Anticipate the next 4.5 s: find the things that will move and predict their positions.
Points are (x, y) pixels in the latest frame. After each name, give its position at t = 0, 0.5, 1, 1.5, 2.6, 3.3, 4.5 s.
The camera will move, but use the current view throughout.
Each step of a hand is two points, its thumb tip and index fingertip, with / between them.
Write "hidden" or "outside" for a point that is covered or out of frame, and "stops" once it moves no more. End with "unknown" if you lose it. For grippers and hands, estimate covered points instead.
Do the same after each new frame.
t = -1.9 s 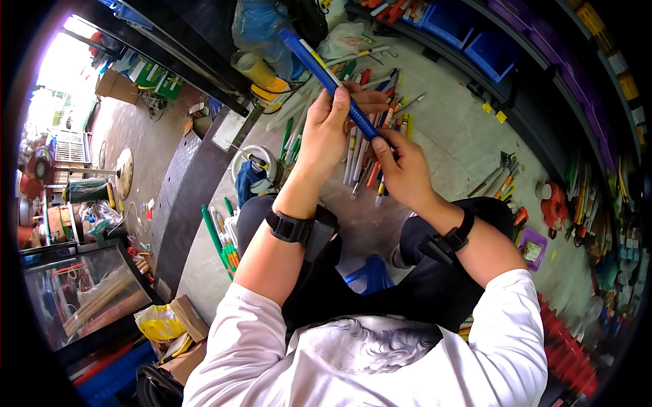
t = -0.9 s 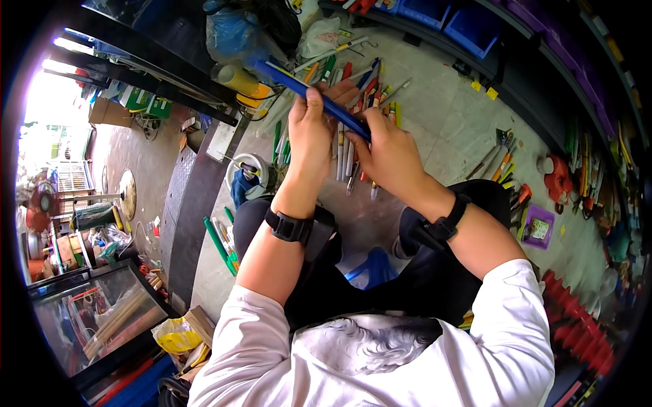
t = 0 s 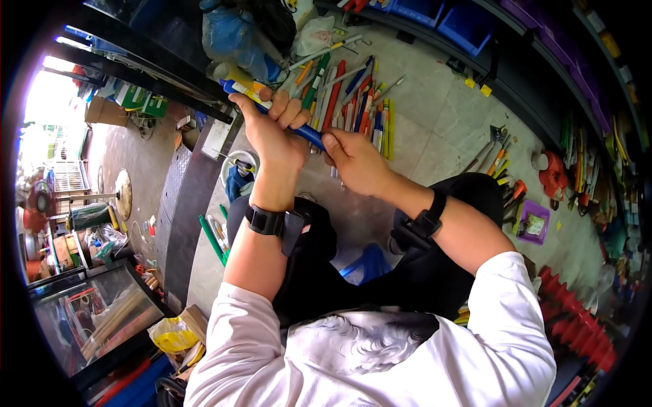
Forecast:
blue plastic tube case with yellow label: (280, 117) (275, 112) (195, 141) (215, 251) (232, 252) stops
left hand: (231, 93)/(268, 95) (256, 95)/(292, 98) (232, 160)/(233, 154) (228, 255)/(226, 257) (117, 297)/(128, 266) (334, 115)/(333, 113) (321, 115)/(319, 116)
right hand: (321, 135)/(326, 151) (316, 137)/(308, 158) (270, 180)/(264, 156) (293, 163)/(292, 154) (248, 51)/(252, 61) (370, 171)/(367, 166) (372, 168)/(373, 169)

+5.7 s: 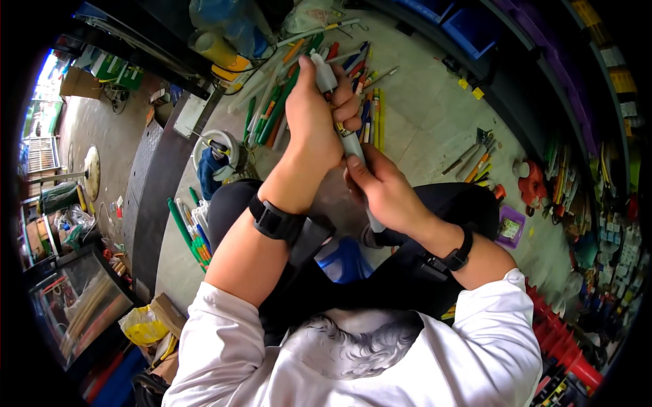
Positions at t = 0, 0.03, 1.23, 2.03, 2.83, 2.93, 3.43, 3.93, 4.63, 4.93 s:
translucent grey tube case with yellow label: (336, 104) (337, 104) (311, 93) (311, 88) (307, 90) (289, 100) (289, 89) (287, 84) (282, 64) (349, 79)
translucent grey tube end cap: (367, 193) (369, 195) (361, 142) (367, 148) (370, 175) (359, 148) (358, 154) (366, 161) (380, 131) (385, 122)
long steel chisel bit: hidden hidden hidden hidden hidden hidden hidden hidden (359, 85) (372, 66)
left hand: (307, 60)/(340, 70) (304, 58)/(339, 69) (277, 60)/(319, 70) (301, 52)/(314, 78) (300, 51)/(311, 83) (281, 60)/(295, 89) (282, 52)/(300, 83) (278, 47)/(294, 83) (317, 60)/(327, 56) (388, 99)/(373, 96)
right hand: (350, 155)/(346, 161) (350, 156)/(345, 165) (347, 151)/(364, 163) (348, 159)/(356, 167) (340, 171)/(347, 181) (344, 152)/(353, 154) (339, 160)/(344, 166) (343, 167)/(346, 172) (359, 137)/(360, 139) (360, 134)/(361, 142)

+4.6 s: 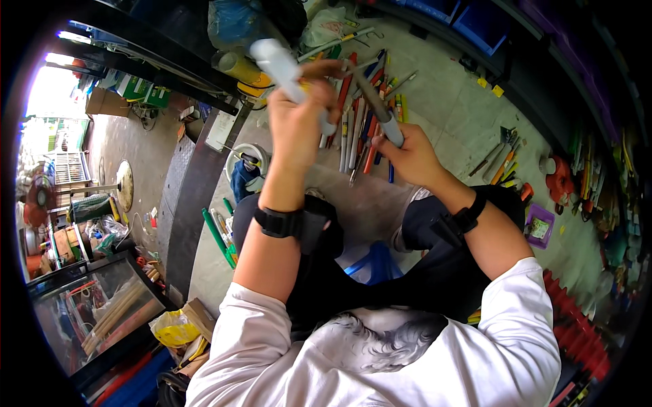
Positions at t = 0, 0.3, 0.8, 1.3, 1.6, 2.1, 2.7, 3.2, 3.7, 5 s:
translucent grey tube case with yellow label: (293, 83) (358, 90) (260, 98) (323, 111) (357, 116) (349, 97) (351, 104) (346, 98) (345, 90) (271, 96)
translucent grey tube end cap: (394, 135) (398, 127) (396, 128) (433, 122) (429, 130) (436, 72) (462, 78) (398, 109) (389, 116) (377, 131)
long steel chisel bit: (371, 94) (380, 75) (319, 87) (359, 102) (379, 111) (350, 102) (359, 112) (347, 111) (379, 119) (337, 117)
left hand: (323, 78)/(333, 72) (394, 106)/(382, 103) (269, 71)/(277, 79) (327, 85)/(341, 95) (364, 90)/(384, 100) (359, 80)/(391, 87) (364, 90)/(406, 111) (349, 71)/(369, 97) (376, 104)/(383, 98) (244, 74)/(275, 85)
right hand: (375, 143)/(376, 145) (375, 140)/(377, 147) (389, 139)/(395, 132) (388, 120)/(390, 102) (391, 120)/(392, 102) (434, 88)/(435, 64) (459, 82)/(453, 66) (397, 115)/(386, 94) (388, 123)/(380, 100) (371, 141)/(373, 120)

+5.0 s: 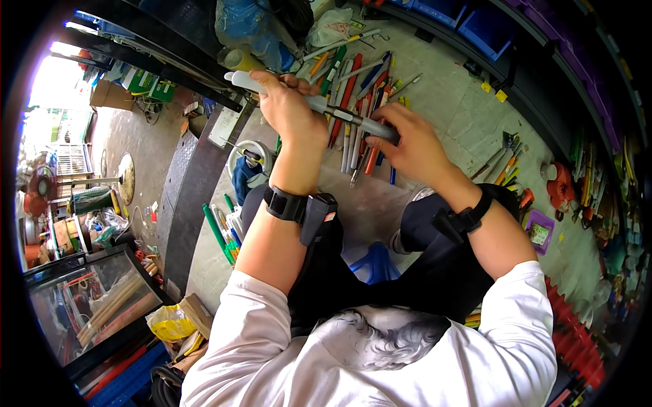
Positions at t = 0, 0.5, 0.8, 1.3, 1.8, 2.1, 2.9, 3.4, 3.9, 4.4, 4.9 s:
translucent grey tube case with yellow label: (277, 92) (307, 89) (311, 85) (307, 91) (308, 89) (309, 87) (320, 86) (298, 95) (293, 96) (294, 98) (302, 98)
translucent grey tube end cap: (380, 130) (375, 132) (378, 129) (376, 128) (375, 128) (375, 126) (376, 122) (366, 128) (366, 130) (367, 137) (362, 148)
left hand: (250, 69)/(281, 81) (275, 67)/(315, 76) (274, 64)/(319, 72) (265, 75)/(313, 76) (264, 70)/(312, 76) (266, 69)/(316, 74) (281, 66)/(323, 70) (253, 79)/(293, 83) (246, 83)/(287, 81) (249, 79)/(290, 83) (256, 79)/(295, 83)
right hand: (374, 140)/(377, 120) (365, 142)/(373, 123) (366, 144)/(372, 131) (370, 138)/(374, 118) (363, 132)/(368, 124) (362, 125)/(365, 117) (367, 123)/(379, 113) (370, 130)/(381, 125) (372, 134)/(387, 140) (367, 137)/(376, 141) (364, 140)/(373, 143)

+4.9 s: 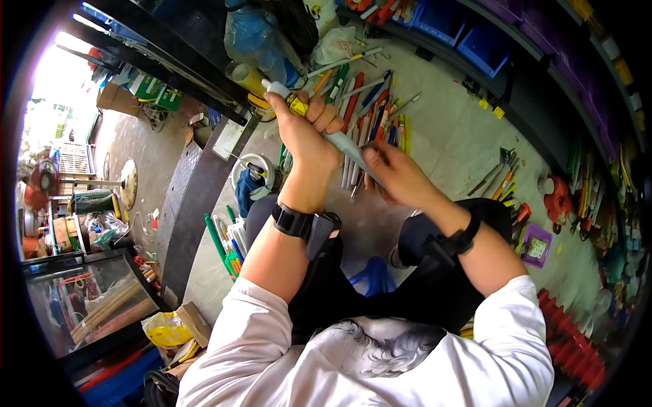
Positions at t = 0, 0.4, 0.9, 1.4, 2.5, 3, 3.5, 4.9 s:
translucent grey tube case with yellow label: (308, 115) (308, 108) (298, 107) (308, 109) (558, 255) (483, 278) hidden hidden
translucent grey tube end cap: (363, 163) (365, 161) (354, 152) (354, 155) (522, 275) hidden hidden hidden
left hand: (266, 95)/(302, 100) (264, 89)/(302, 96) (256, 91)/(296, 95) (263, 88)/(310, 99) (368, 98)/(362, 91) (390, 108)/(386, 106) (369, 110)/(364, 103) (317, 121)/(318, 121)
right hand: (364, 156)/(373, 159) (369, 150)/(362, 169) (359, 159)/(355, 163) (362, 152)/(358, 169) (543, 263)/(548, 251) (471, 278)/(468, 281) (468, 269)/(467, 272) (389, 189)/(394, 189)

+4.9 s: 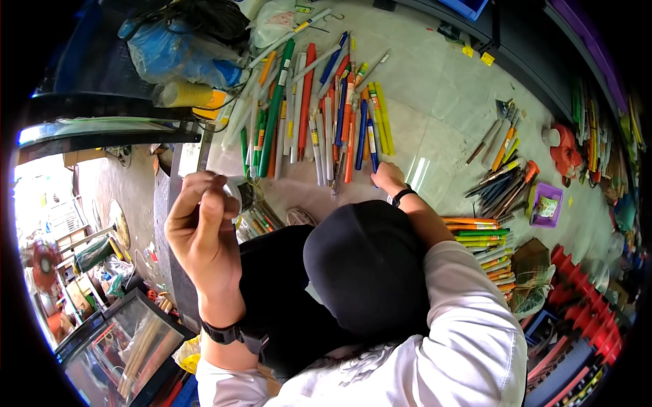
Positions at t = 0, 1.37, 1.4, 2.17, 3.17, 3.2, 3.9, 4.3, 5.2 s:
blue tube case with white and yellow label: (372, 141) (131, 226) (136, 213) (155, 121) (160, 129) (158, 130) (152, 139) (125, 171) (200, 159)
blue tube end cap: hidden (237, 322) (243, 314) (265, 208) (250, 165) (248, 164) (245, 165) (240, 161) (282, 176)
short steel drill bit: hidden hidden hidden hidden hidden hidden hidden (174, 140) (243, 169)
left hand: (212, 195)/(220, 185) (133, 273)/(160, 196) (136, 270)/(168, 192) (170, 183)/(195, 109) (180, 146)/(191, 117) (181, 143)/(191, 117) (168, 134)/(182, 114) (143, 155)/(154, 148) (214, 140)/(229, 132)
right hand: (373, 173)/(380, 171) (238, 301)/(233, 315) (244, 280)/(237, 305) (278, 163)/(279, 216) (267, 163)/(290, 173) (266, 163)/(290, 173) (261, 171)/(288, 177) (262, 175)/(286, 188) (245, 224)/(241, 193)

